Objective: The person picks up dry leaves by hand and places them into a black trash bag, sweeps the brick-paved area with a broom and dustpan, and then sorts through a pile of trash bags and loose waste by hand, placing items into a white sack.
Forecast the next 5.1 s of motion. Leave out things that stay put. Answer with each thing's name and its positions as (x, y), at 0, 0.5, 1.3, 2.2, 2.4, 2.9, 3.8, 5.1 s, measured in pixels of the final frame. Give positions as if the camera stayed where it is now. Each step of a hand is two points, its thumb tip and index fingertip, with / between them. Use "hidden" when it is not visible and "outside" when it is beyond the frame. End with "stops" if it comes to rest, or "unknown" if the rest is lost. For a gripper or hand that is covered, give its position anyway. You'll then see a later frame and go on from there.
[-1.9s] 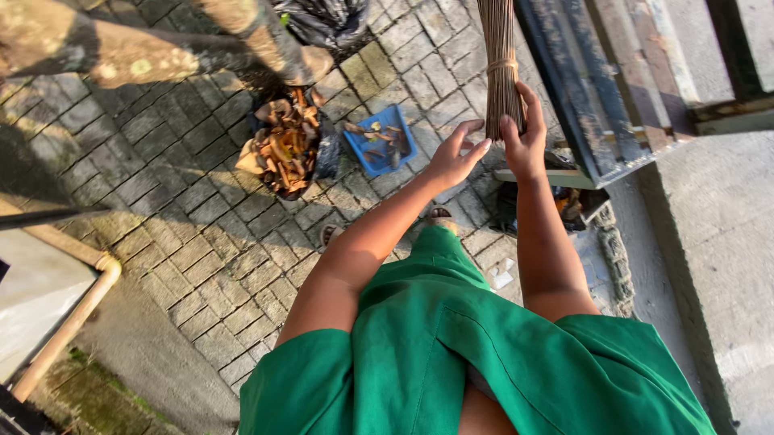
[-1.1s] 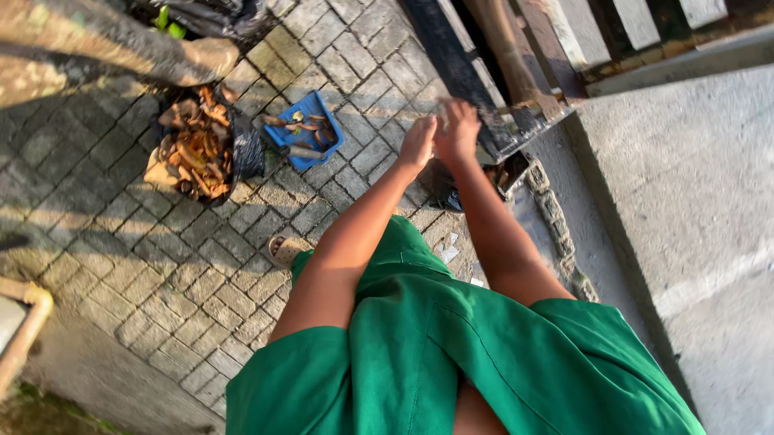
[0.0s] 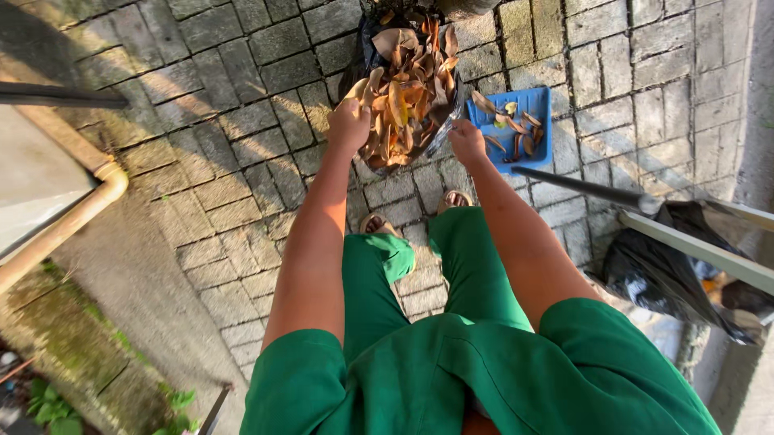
black trash bag of dry leaves: (402, 91) (407, 97) (400, 98) (395, 106) (395, 105) (398, 102) (405, 95) (296, 110)
left hand: (366, 110)/(356, 104) (378, 64)/(369, 60) (353, 59)/(354, 55) (340, 82)/(343, 62) (337, 80)/(341, 56) (330, 72)/(336, 49) (338, 124)/(334, 117) (262, 131)/(263, 125)
right hand: (449, 131)/(452, 121) (454, 85)/(451, 82) (444, 109)/(440, 103) (423, 94)/(421, 91) (429, 116)/(440, 103) (464, 117)/(464, 115) (482, 107)/(472, 97) (349, 128)/(346, 132)

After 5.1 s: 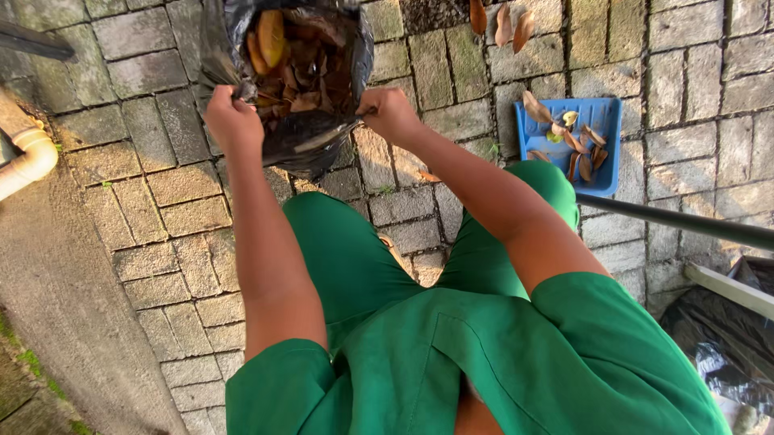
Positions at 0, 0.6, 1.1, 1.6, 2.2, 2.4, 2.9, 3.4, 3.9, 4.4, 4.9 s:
black trash bag of dry leaves: (290, 79) (257, 68) stops
handful of dry leaves: (503, 25) hidden hidden hidden (505, 9) (494, 18) (472, 1) (455, 19) (442, 10) (430, 11) (286, 68)
left hand: (235, 99)/(238, 92) (438, 151)/(441, 144) (470, 157)/(479, 149) (450, 91)/(457, 80) (443, 74)/(448, 69) (449, 74)/(452, 68) (437, 73)/(438, 67) (427, 70)/(429, 65) (418, 72)/(420, 66) (410, 77)/(411, 72) (421, 69)/(421, 65)
right hand: (365, 110)/(360, 116) (432, 189)/(428, 161) (515, 144)/(524, 137) (505, 58)/(507, 40) (477, 44)/(482, 22) (482, 50)/(495, 23) (457, 39)/(465, 6) (453, 18)/outside (441, 10)/(445, 9) (438, 20)/(427, 5) (338, 12)/outside

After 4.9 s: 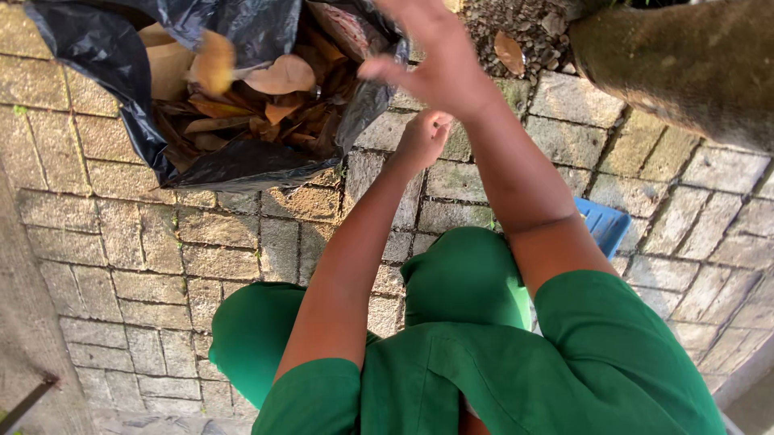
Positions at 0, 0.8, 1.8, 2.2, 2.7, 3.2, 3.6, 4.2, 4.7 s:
brown dry leaves: (509, 52) (538, 33) (513, 37) (510, 17) (237, 100) (237, 100) (237, 100) hidden hidden
small clear plastic wrapper: hidden (505, 54) (490, 35) (480, 23) (327, 30) (487, 309) outside outside outside
left hand: (448, 126)/(450, 118) (466, 134)/(468, 128) (430, 142)/(432, 132) (429, 146)/(430, 138) (431, 147)/(432, 140) (428, 287)/(427, 274) outside outside outside
right hand: (372, 72)/(374, 0) (549, 45)/(545, 52) (513, 70)/(516, 51) (489, 34)/(489, 31) (349, 69)/(312, 53) (487, 299)/(490, 291) outside outside outside

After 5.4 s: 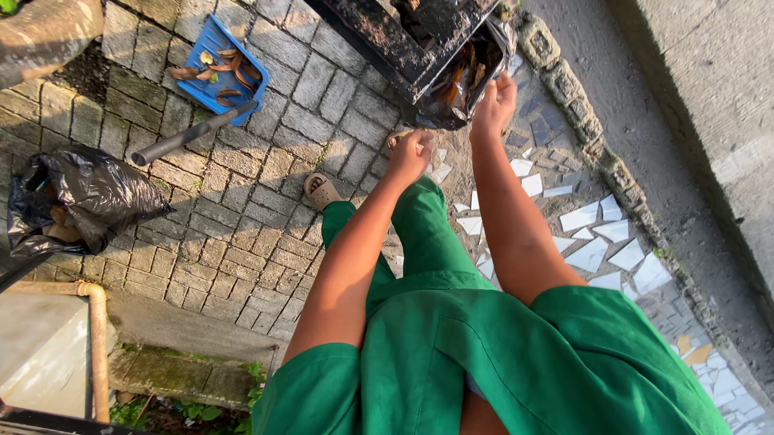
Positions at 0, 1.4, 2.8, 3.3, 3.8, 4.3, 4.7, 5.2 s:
stick broom: hidden (148, 33) (79, 68) (161, 154) (190, 182) (199, 210) (119, 296) (45, 316)
blue long-handled dustpan: (221, 73) (217, 85) (233, 120) (260, 167) (259, 167) (237, 187) (163, 263) (68, 245)
left hand: (429, 147)/(430, 137) (177, 153)/(163, 148) (183, 217)/(168, 219) (213, 244)/(197, 247) (228, 246)/(218, 248) (222, 292)/(216, 296) (124, 409)/(124, 407) outside
right hand: (485, 85)/(498, 74) (241, 92)/(231, 54) (129, 53)/(96, 41) (192, 119)/(161, 103) (239, 173)/(221, 153) (253, 212)/(236, 182) (155, 293)/(160, 265) (33, 316)/(63, 309)

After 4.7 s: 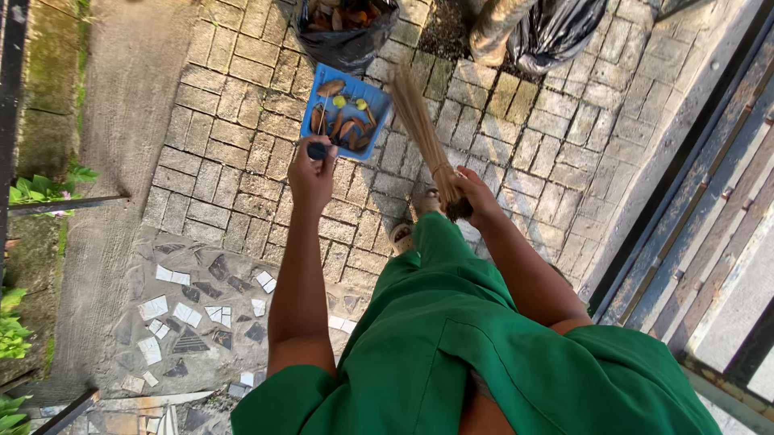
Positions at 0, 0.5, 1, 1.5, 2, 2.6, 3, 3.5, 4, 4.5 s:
stick broom: (426, 135) (429, 87) (372, 7) outside outside (337, 36) (346, 109) (315, 140) (314, 185) (305, 257)
blue long-handled dustpan: (345, 112) outside outside outside outside outside outside (313, 61) (302, 117) (313, 212)
left hand: (334, 150)/(326, 145) (265, 3)/(258, 5) outside outside outside outside outside (301, 108)/(300, 98) (220, 203)/(229, 189) outside
right hand: (456, 177)/(456, 169) (443, 87)/(428, 98) (382, 12)/(367, 24) outside outside (341, 51)/(329, 52) (346, 125)/(341, 125) (334, 137)/(310, 116) (320, 181)/(292, 155) (297, 239)/(282, 234)

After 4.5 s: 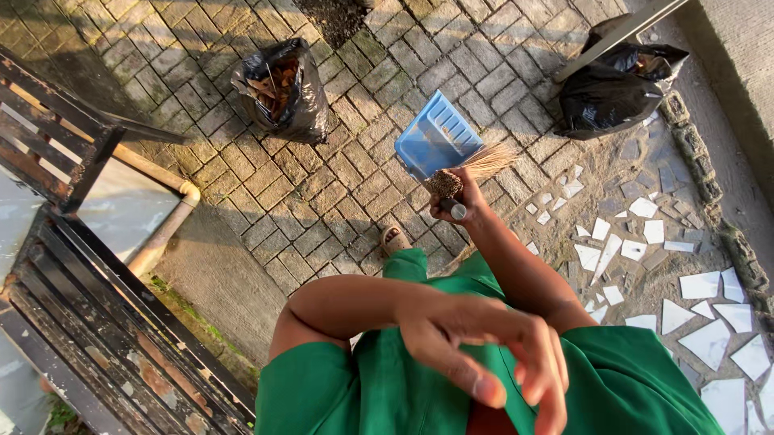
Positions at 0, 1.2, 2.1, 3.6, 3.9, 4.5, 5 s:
stick broom: (472, 169) (755, 122) outside outside outside outside outside
blue long-handled dustpan: (438, 139) (741, 92) (756, 47) outside outside outside outside
black trash bag of mixed waste: (617, 85) (617, 85) (617, 85) outside outside outside outside
left hand: (492, 389)/(515, 384) outside (644, 109)/(637, 108) outside outside outside outside
right hand: (452, 168)/(439, 179) (708, 123)/(687, 130) outside outside outside outside outside

